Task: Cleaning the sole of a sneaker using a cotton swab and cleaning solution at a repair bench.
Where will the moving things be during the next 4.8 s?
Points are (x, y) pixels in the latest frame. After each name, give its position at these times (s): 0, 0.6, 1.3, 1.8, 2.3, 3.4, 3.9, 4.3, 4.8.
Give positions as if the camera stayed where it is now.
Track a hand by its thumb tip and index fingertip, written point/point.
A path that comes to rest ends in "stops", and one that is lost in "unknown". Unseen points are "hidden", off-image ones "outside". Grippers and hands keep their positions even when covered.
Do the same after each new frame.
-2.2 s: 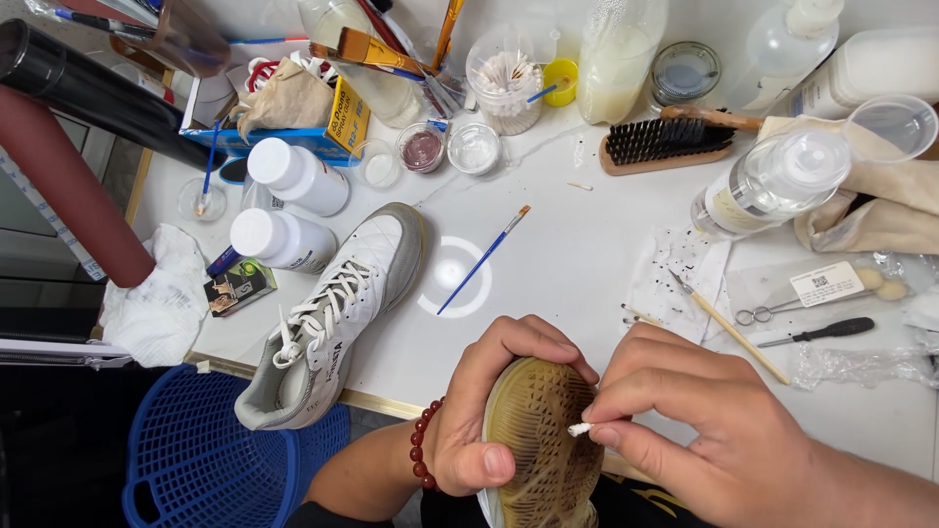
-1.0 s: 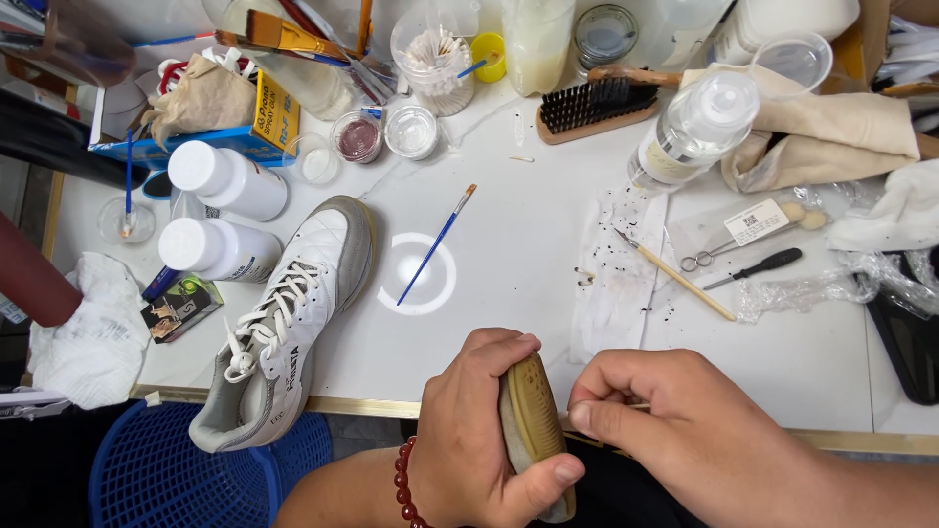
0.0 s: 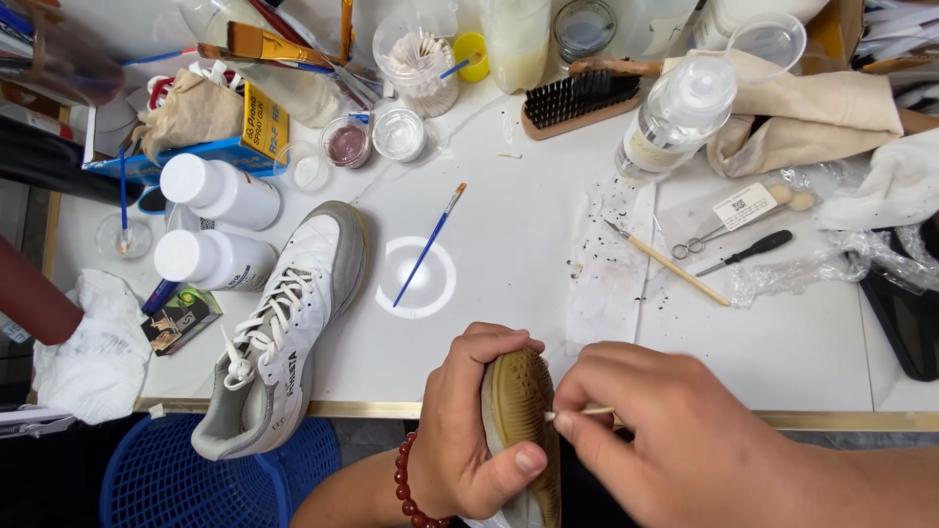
white sneaker with tan rubber sole: (519, 437) (519, 441) (505, 455) (478, 469) (488, 473) (508, 471) (519, 461) (525, 463) (519, 456)
wooden cotton swab: (587, 412) (549, 427) (546, 440) (514, 452) (519, 466) (591, 453) (550, 437) (608, 438) (561, 433)
left hand: (541, 452)/(517, 332) (537, 457)/(516, 349) (472, 467)/(501, 359) (430, 470)/(487, 377) (452, 495)/(498, 382) (527, 527)/(511, 380) (534, 491)/(529, 357) (554, 504)/(534, 361) (536, 496)/(526, 353)
right hand: (569, 425)/(573, 421) (592, 437)/(582, 413) (556, 455)/(566, 480) (525, 451)/(521, 438) (539, 476)/(530, 451) (569, 468)/(578, 471) (586, 452)/(581, 434) (578, 454)/(582, 461) (620, 448)/(594, 406)

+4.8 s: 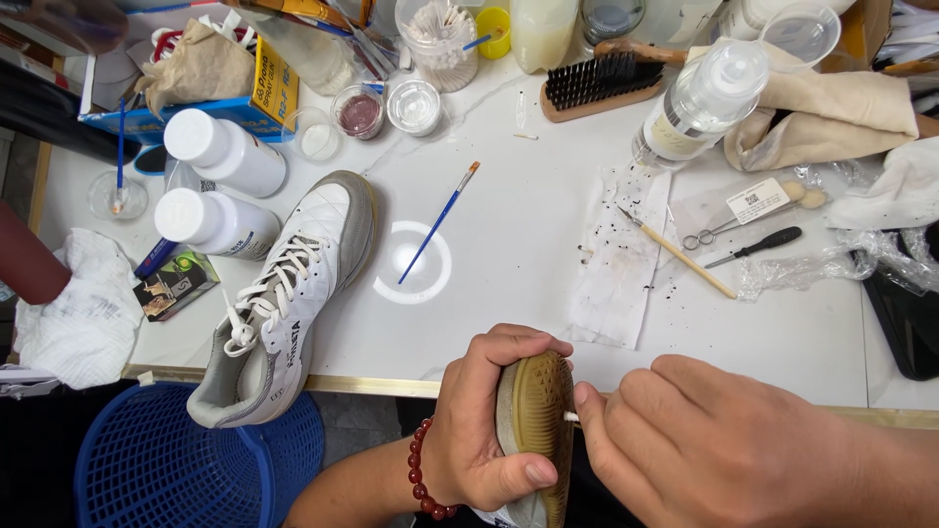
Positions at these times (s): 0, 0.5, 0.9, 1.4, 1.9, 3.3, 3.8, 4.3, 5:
white sneaker with tan rubber sole: (533, 436) (535, 440) (524, 436) (517, 436) (522, 444) (495, 468) (496, 472) (504, 460) (509, 447)
wooden cotton swab: (574, 417) (573, 417) (597, 409) (562, 414) (572, 430) (532, 465) (532, 469) (534, 448) (562, 425)
left hand: (550, 474)/(540, 337) (557, 471)/(540, 340) (533, 460)/(527, 329) (515, 458)/(517, 335) (532, 480)/(524, 348) (468, 500)/(498, 380) (475, 498)/(501, 374) (496, 473)/(517, 363) (504, 452)/(515, 343)
right hand: (631, 433)/(608, 391) (582, 435)/(601, 437) (573, 431)/(581, 419) (617, 422)/(604, 396) (589, 465)/(616, 452) (577, 465)/(553, 446) (598, 500)/(549, 458) (587, 468)/(570, 457) (569, 435)/(578, 429)

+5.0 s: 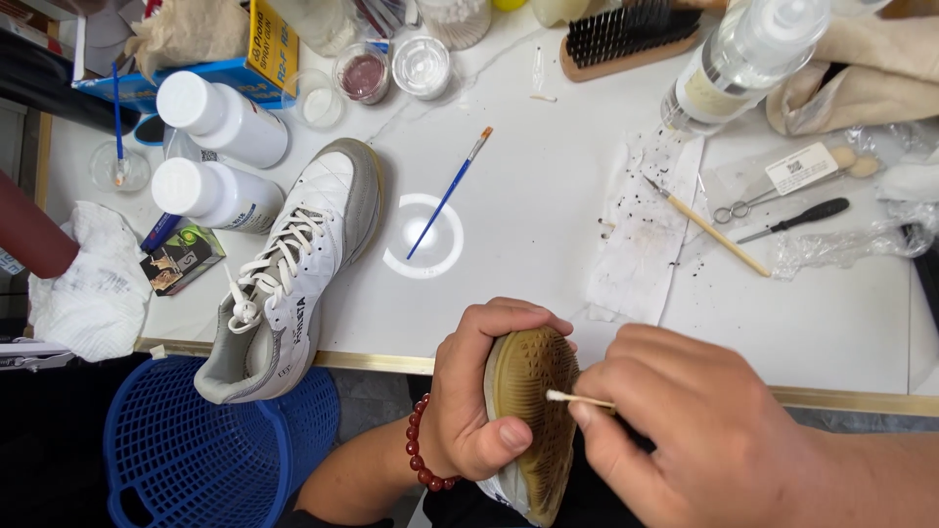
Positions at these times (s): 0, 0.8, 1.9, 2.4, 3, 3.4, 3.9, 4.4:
white sneaker with tan rubber sole: (530, 421) (525, 427) (535, 439) (539, 442) (539, 444) (531, 457) (511, 454) (521, 465)
wooden cotton swab: (585, 399) (566, 415) (567, 439) (598, 451) (565, 449) (562, 462) (584, 441) (545, 460)
left hand: (525, 426)/(536, 313) (545, 458)/(522, 324) (567, 498)/(530, 344) (548, 505)/(533, 351) (552, 508)/(533, 350) outside/(529, 368) (467, 480)/(512, 366) (496, 503)/(528, 377)
right hand: (593, 409)/(602, 403) (577, 429)/(590, 417) (582, 470)/(626, 464) (599, 467)/(606, 431) (611, 508)/(591, 457) (583, 462)/(598, 475) (559, 456)/(562, 453) (569, 465)/(569, 449)

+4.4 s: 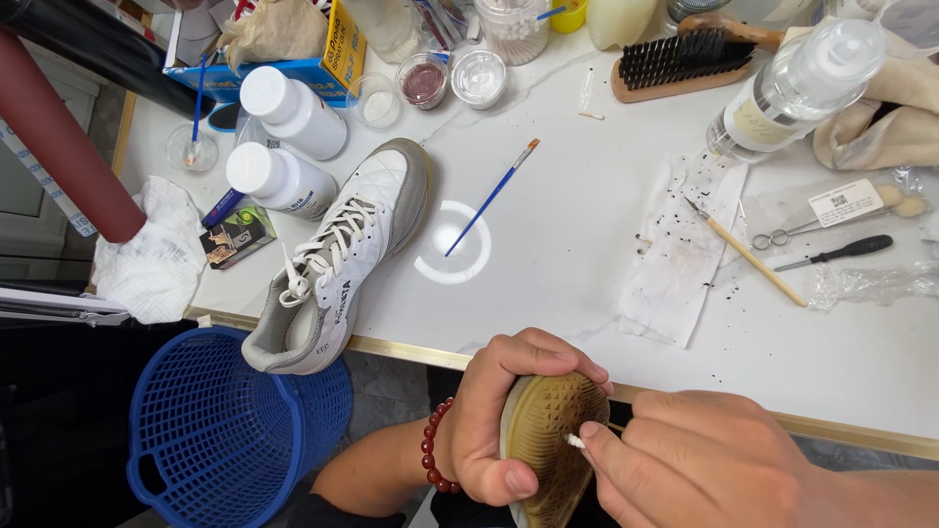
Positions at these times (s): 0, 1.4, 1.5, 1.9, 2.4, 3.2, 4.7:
white sneaker with tan rubber sole: (555, 447) (573, 432) (576, 433) (578, 427) (583, 419) (580, 423) (564, 428)
wooden cotton swab: (580, 443) (626, 429) (624, 428) (617, 414) (630, 406) (640, 409) (602, 409)
left hand: (529, 479)/(565, 366) (586, 492)/(583, 343) (593, 495)/(588, 343) (610, 483)/(588, 337) (625, 475)/(594, 328) (619, 478)/(590, 333) (523, 436)/(572, 344)
right hand: (602, 451)/(605, 434) (691, 467)/(655, 411) (690, 451)/(655, 417) (676, 459)/(651, 421) (641, 417)/(664, 435) (737, 470)/(678, 412) (624, 419)/(628, 402)

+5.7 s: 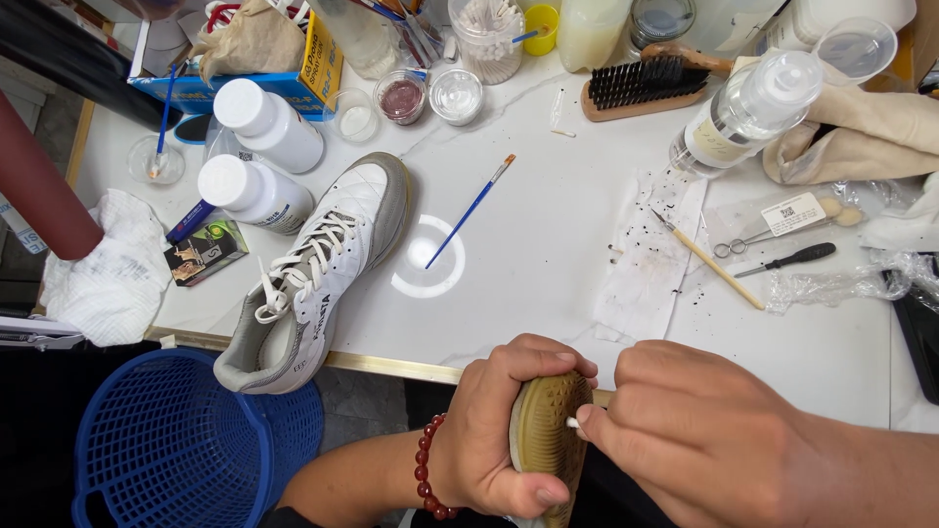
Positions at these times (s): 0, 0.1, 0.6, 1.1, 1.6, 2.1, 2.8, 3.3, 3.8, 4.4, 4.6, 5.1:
white sneaker with tan rubber sole: (547, 443) (547, 443) (554, 437) (522, 411) (507, 423) (504, 457) (510, 463) (532, 468) (551, 465) (544, 460) (541, 456) (551, 452)
wooden cotton swab: (575, 424) (577, 421) (618, 416) (624, 353) (598, 362) (600, 445) (562, 458) (574, 462) (590, 457) (607, 450) (581, 450) (581, 441)
left hand: (560, 493)/(564, 353) (572, 497)/(557, 351) (571, 502)/(555, 345) (499, 399)/(503, 317) (458, 422)/(488, 331) (458, 465)/(517, 379) (486, 484)/(529, 384) (520, 518)/(559, 383) outside/(581, 398) (575, 527)/(574, 373) (567, 524)/(571, 375) outside/(571, 376)
right hand: (609, 456)/(591, 424) (597, 457)/(593, 426) (623, 446)/(615, 382) (646, 357)/(649, 331) (615, 384)/(615, 372) (593, 440)/(599, 433) (582, 451)/(595, 448) (643, 498)/(612, 454) (642, 495)/(610, 467) (610, 456)/(617, 441) (629, 497)/(605, 456) (599, 480)/(603, 445)

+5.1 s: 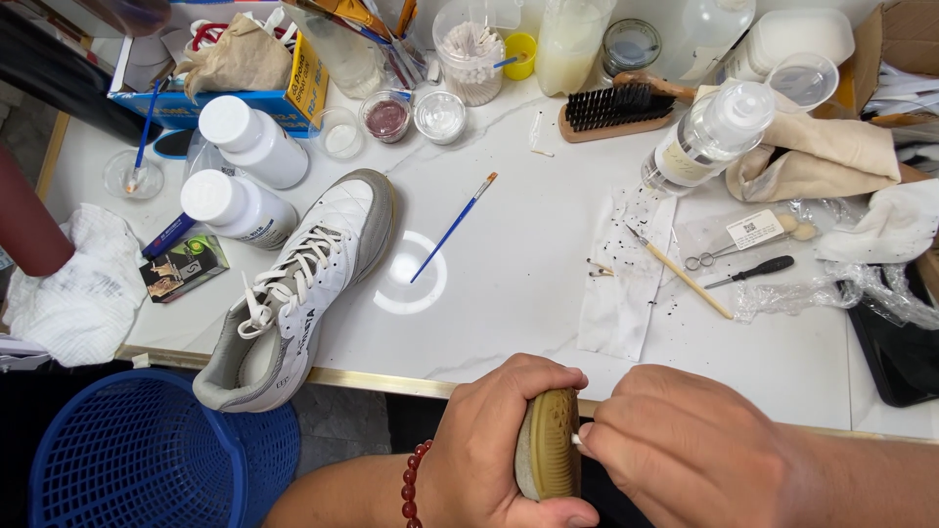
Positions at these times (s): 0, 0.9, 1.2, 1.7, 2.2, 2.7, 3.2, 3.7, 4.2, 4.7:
white sneaker with tan rubber sole: (547, 453) (548, 449) (544, 444) (512, 451) (517, 458) (527, 454) (530, 464) (532, 438) (484, 443) (506, 440)
wooden cotton swab: (577, 440) (578, 433) (607, 419) (595, 426) (543, 448) (543, 436) (553, 445) (558, 411) (603, 403) (614, 412)
left hand: outside/(564, 380) (590, 519)/(562, 366) (583, 500)/(556, 361) (466, 460)/(525, 376) (482, 483)/(540, 388) (525, 483)/(540, 369) (527, 504)/(550, 380) (494, 422)/(548, 356) (415, 417)/(492, 364) (442, 352)/(522, 323)
right hand: (595, 476)/(597, 442) (640, 468)/(606, 428) (583, 428)/(582, 436) (575, 434)/(572, 434) (548, 438)/(561, 429) (595, 484)/(567, 438) (557, 457)/(555, 447) (562, 415)/(566, 406) (577, 404)/(579, 392) (598, 406)/(605, 397)

